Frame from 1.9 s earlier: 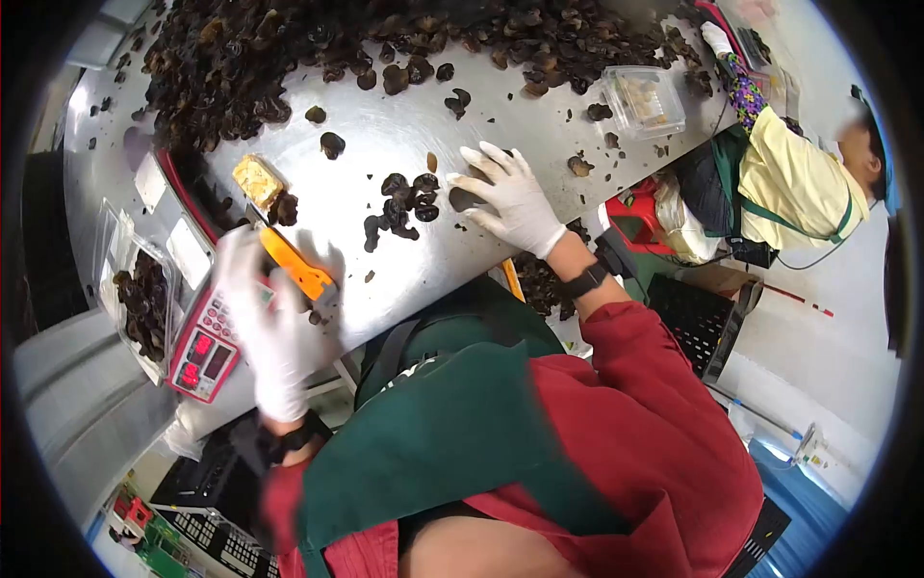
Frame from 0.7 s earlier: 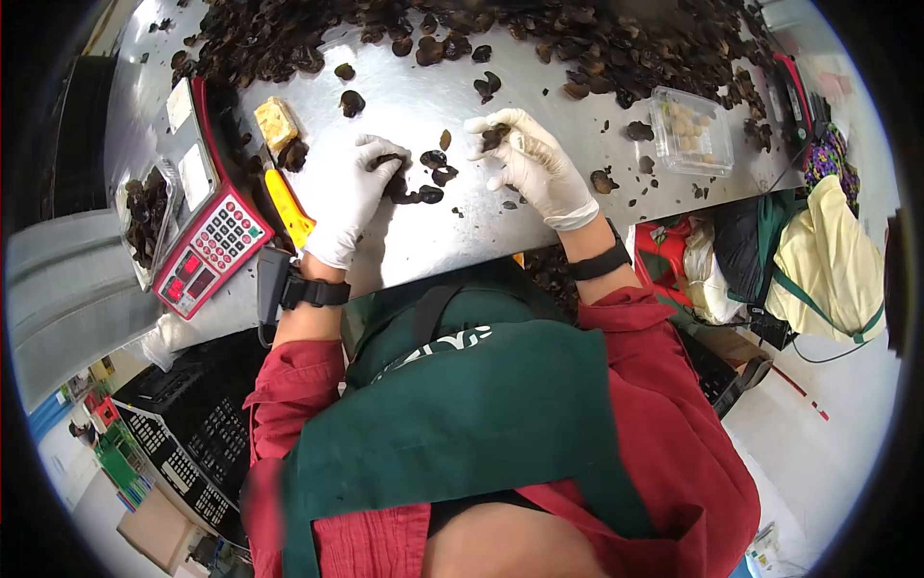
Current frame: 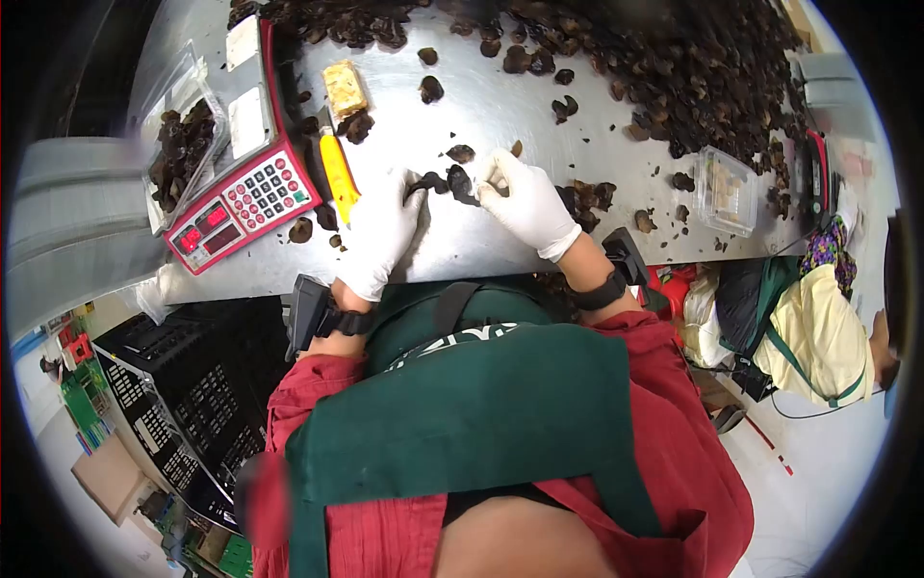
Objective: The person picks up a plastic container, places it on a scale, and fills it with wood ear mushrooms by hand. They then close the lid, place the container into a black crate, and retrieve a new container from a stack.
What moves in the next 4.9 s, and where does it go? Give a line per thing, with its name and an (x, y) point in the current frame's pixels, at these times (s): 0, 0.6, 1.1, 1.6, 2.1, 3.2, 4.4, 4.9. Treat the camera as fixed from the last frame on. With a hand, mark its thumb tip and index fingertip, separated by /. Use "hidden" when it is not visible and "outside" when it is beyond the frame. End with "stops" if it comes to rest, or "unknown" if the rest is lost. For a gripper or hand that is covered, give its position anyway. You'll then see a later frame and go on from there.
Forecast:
handful of wood ear mushrooms: (445, 184) (365, 191) (174, 160) hidden hidden hidden hidden hidden
bunch of wood ear mushrooms: hidden hidden hidden hidden hidden hidden outside (409, 50)
left hand: (424, 193)/(414, 186) (332, 212)/(330, 201) (157, 180)/(137, 149) (186, 152)/(167, 116) (516, 211)/(512, 145) (631, 277)/(651, 256) (327, 254)/(315, 228) (322, 265)/(312, 245)
right hand: (483, 185)/(486, 182) (342, 194)/(329, 185) (159, 159)/(147, 139) (540, 44)/(534, 27) (700, 227)/(690, 209) (669, 191)/(688, 163) (382, 5)/outside (428, 62)/(415, 21)

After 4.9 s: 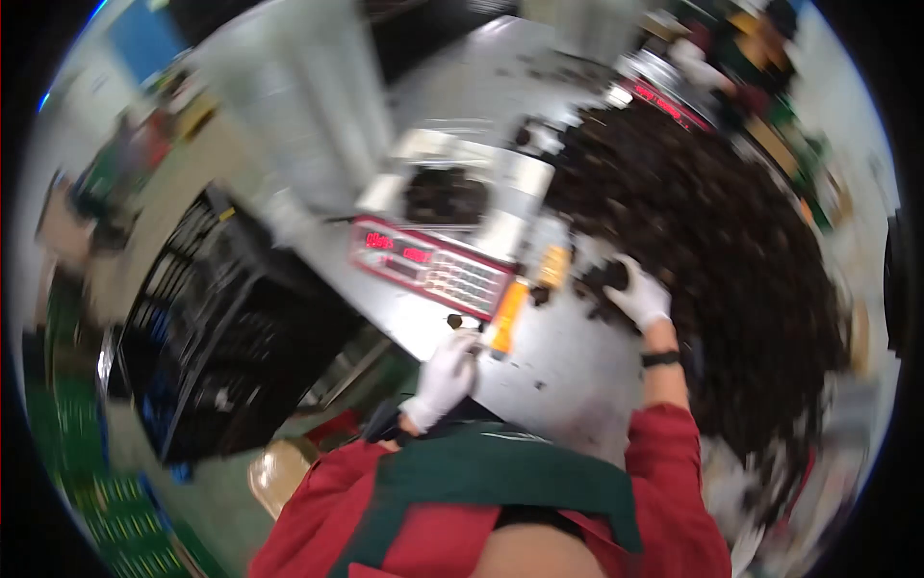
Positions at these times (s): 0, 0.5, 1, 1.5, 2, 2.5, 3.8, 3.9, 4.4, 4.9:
bunch of wood ear mushrooms: (606, 279) (623, 330) (619, 322) (620, 329) (619, 336) (618, 344) hidden hidden hidden (618, 355)
left hand: (469, 356)/(478, 340) (526, 371)/(543, 357) (535, 395)/(558, 382) (533, 394)/(554, 381) (556, 331)/(552, 327) (598, 359)/(614, 335) (564, 390)/(580, 368) (561, 385)/(577, 362) (560, 395)/(581, 365) (568, 378)/(591, 354)
right hand: (611, 296)/(622, 264) (613, 346)/(638, 316) (612, 345)/(637, 315) (616, 347)/(639, 315) (616, 336)/(628, 304) (614, 363)/(636, 329) (602, 403)/(612, 388) (603, 403)/(613, 389) (602, 391)/(614, 374) (607, 376)/(627, 348)

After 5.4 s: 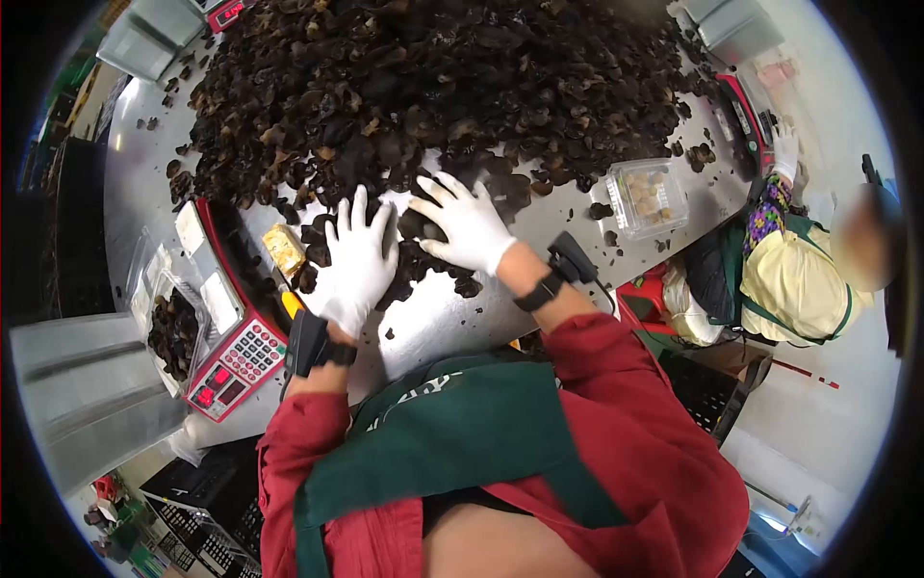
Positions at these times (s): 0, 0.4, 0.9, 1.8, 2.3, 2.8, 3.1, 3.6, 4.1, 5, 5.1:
bunch of wood ear mushrooms: (419, 238) (440, 247) (444, 246) (438, 252) (437, 252) (437, 252) (437, 252) hidden hidden hidden hidden
brownish wood ear mushroom piece: hidden hidden hidden (441, 261) (441, 261) (441, 261) (441, 261) (441, 261) (433, 255) (457, 301) (526, 322)
left hand: (391, 241)/(389, 204) (391, 275)/(397, 237) (399, 300)/(400, 259) (405, 299)/(404, 282) (398, 303)/(392, 293) (399, 303)/(395, 293) (396, 306)/(395, 293) (390, 305)/(389, 289) (427, 255)/(428, 246) (458, 313)/(459, 295) (515, 336)/(518, 310)
right hand: (429, 244)/(416, 203) (458, 152)/(454, 124) (537, 153)/(512, 165) (476, 283)/(470, 253) (509, 250)/(512, 247) (527, 235)/(533, 234) (545, 242)/(552, 242) (459, 259)/(459, 246) (466, 261)/(467, 250) (536, 260)/(536, 248) (570, 255)/(567, 240)

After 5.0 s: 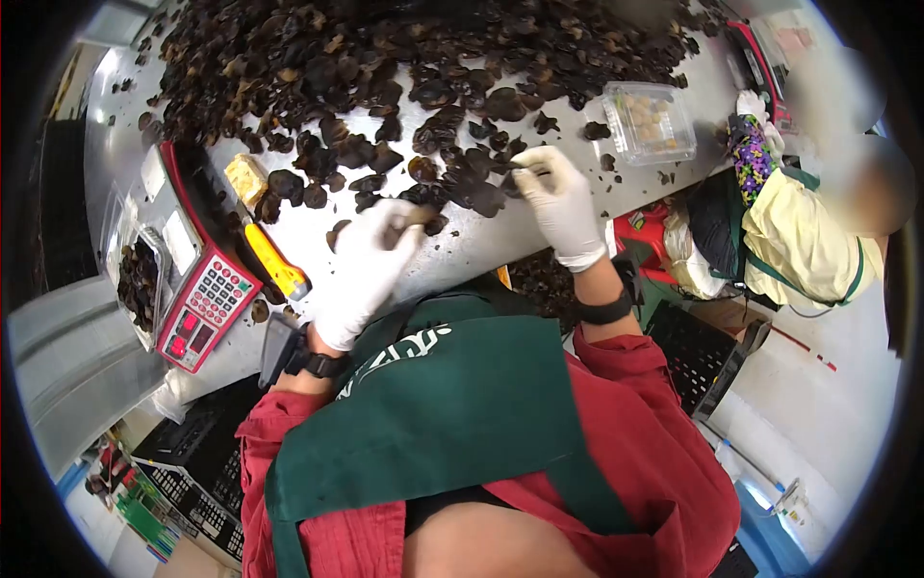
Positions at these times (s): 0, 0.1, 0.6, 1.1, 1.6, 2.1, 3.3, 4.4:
brownish wood ear mushroom piece: (420, 217) (502, 242) hidden hidden hidden hidden hidden hidden
handful of wood ear mushrooms: hidden hidden hidden hidden (481, 138) (391, 182) (398, 239) hidden
left hand: (425, 233)/(427, 214) (491, 260)/(496, 231) (465, 260)/(473, 240) (372, 262)/(373, 245) (358, 266)/(360, 249) (325, 276)/(315, 244) (389, 244)/(395, 227) (231, 349)/(235, 324)
right hand: (518, 175)/(518, 161) (557, 169)/(554, 151) (576, 194)/(557, 189) (495, 196)/(502, 142) (471, 136)/(472, 136) (390, 132)/(365, 151) (408, 248)/(402, 244) (334, 182)/(331, 167)

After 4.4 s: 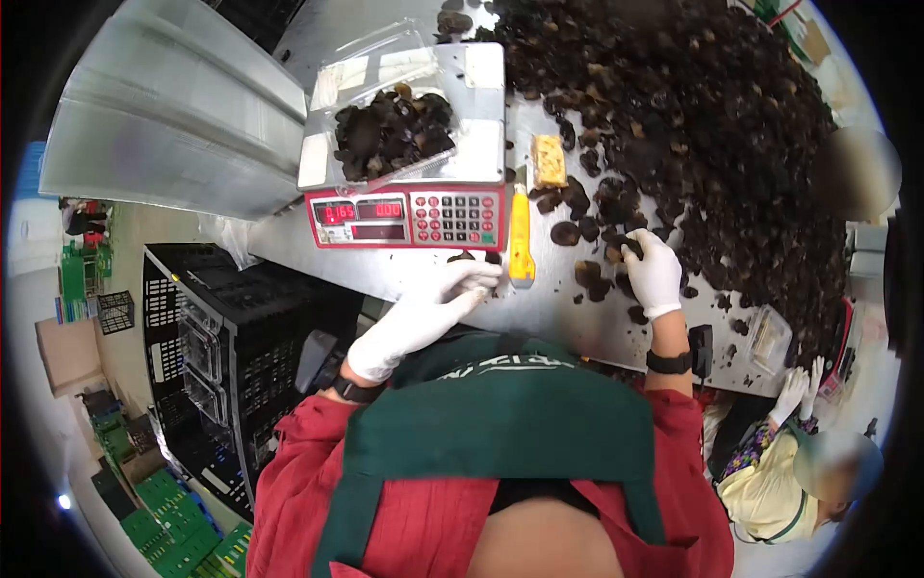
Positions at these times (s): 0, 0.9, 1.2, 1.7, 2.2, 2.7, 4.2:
clear plastic clamshell container: (393, 133) (393, 133) (399, 131) (400, 134) (396, 120) (401, 118) (356, 176)
left hand: (483, 289)/(499, 271) (279, 90)/(287, 74) (312, 61)/(310, 52) (317, 66)/(306, 50) (347, 196)/(356, 153) (337, 172)/(329, 136) (253, 324)/(230, 266)
right hand: (627, 240)/(633, 228) (421, 83)/(427, 62) (464, 97)/(463, 89) (434, 183)/(413, 156) (494, 144)/(491, 127) (465, 135)/(465, 124) (403, 218)/(396, 182)

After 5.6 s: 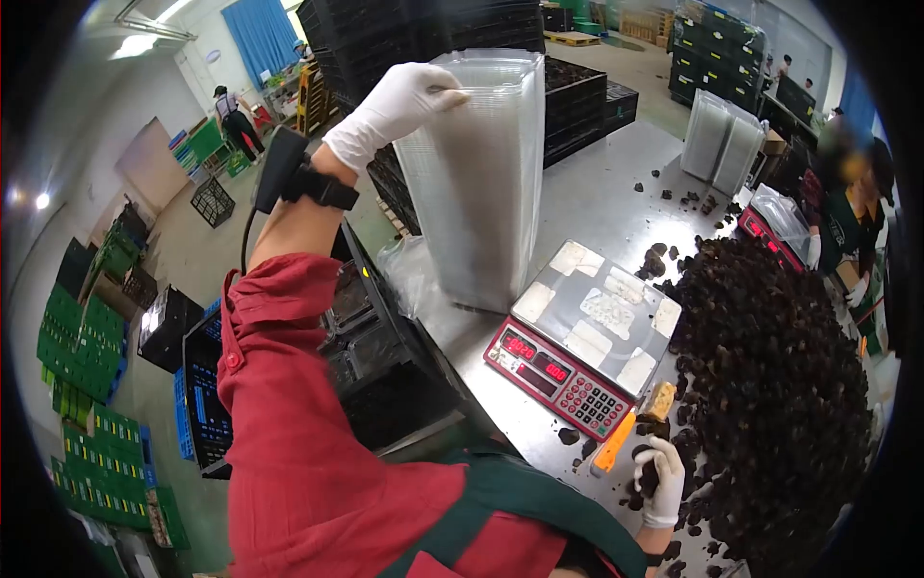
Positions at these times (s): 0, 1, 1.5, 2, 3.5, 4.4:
clear plastic clamshell container: (484, 69) (626, 322) stops
handful of wood ear mushrooms: hidden (678, 514) (681, 531) (699, 506) (612, 317) (684, 394)
left hand: (467, 100)/(459, 97) (609, 370)/(633, 357) (662, 518)/(689, 527) (683, 496)/(695, 492) (589, 319)/(590, 302) (680, 529)/(689, 530)
right hand: (660, 450)/(653, 441) (672, 543)/(678, 535) (674, 539)/(682, 537) (698, 513)/(722, 495) (611, 331)/(621, 312) (671, 571)/(689, 562)

